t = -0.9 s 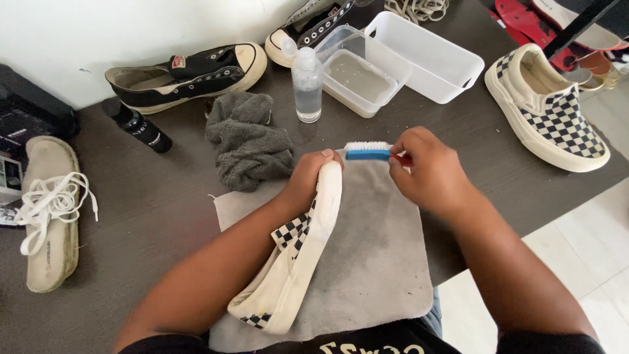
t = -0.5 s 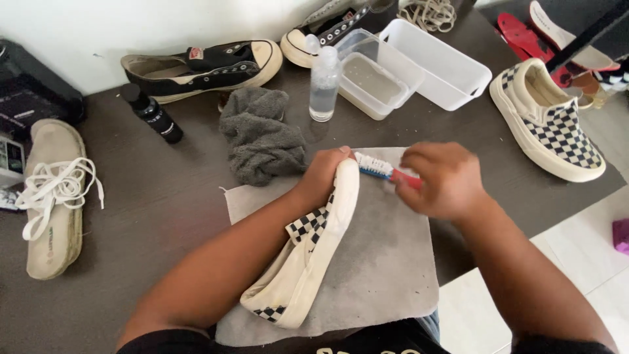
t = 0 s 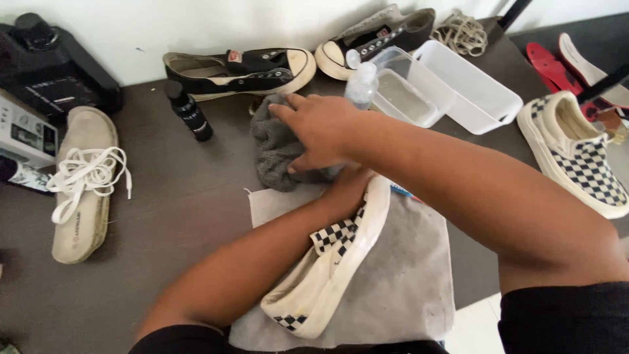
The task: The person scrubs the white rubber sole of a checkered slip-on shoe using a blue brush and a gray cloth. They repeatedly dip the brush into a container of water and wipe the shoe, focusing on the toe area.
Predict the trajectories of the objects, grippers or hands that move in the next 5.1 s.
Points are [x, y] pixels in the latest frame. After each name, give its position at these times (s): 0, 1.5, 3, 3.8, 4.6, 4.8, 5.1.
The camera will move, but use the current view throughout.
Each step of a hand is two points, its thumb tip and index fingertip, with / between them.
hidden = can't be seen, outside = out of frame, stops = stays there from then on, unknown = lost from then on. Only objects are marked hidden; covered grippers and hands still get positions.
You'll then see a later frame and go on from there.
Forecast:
dark gray fluffy cloth: [283, 146] [381, 165] [398, 270] [384, 213] [434, 152] [381, 173] [421, 222]
left hand: [381, 147]/[385, 165] [367, 177]/[352, 188] [370, 161]/[377, 181] [372, 163]/[376, 182] [372, 164]/[378, 180] [373, 167]/[378, 182] [377, 171]/[375, 187]
right hand: [294, 169]/[273, 104] [380, 187]/[366, 174] [425, 291]/[419, 228] [375, 233]/[373, 222] [442, 174]/[466, 134] [409, 177]/[393, 154] [432, 221]/[424, 187]

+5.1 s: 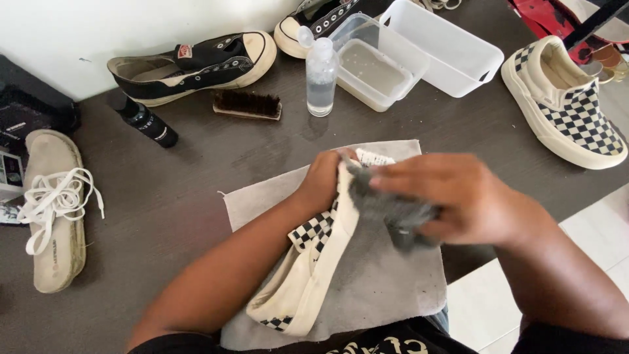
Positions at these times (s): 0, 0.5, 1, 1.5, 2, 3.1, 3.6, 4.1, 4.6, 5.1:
checkered slip-on shoe: [309, 251] [307, 248] [307, 246] [305, 252] [311, 250] [311, 246] [307, 244] [306, 243] [319, 245] [335, 246]
blue and red scrub brush: [378, 159] [378, 159] [378, 159] [378, 159] [378, 159] [378, 159] [397, 165] [394, 136] [418, 157] [409, 177]
dark gray fluffy cloth: [393, 206] [376, 218] [398, 145] [367, 195] [381, 88] [257, 147] stops
left hand: [345, 156]/[345, 174] [338, 150]/[350, 166] [340, 154]/[350, 170] [346, 156]/[350, 170] [348, 163]/[344, 175] [349, 143]/[362, 157] [344, 141]/[358, 168] [340, 148]/[354, 174] [359, 149]/[369, 178] [372, 158]/[371, 183]
right hand: [398, 208]/[382, 175] [391, 236]/[369, 209] [412, 155]/[404, 114] [345, 237]/[336, 224] [394, 120]/[410, 51] [341, 97]/[348, 79] [403, 174]/[406, 160] [404, 151]/[406, 137] [411, 139]/[423, 151] [397, 170]/[412, 166]

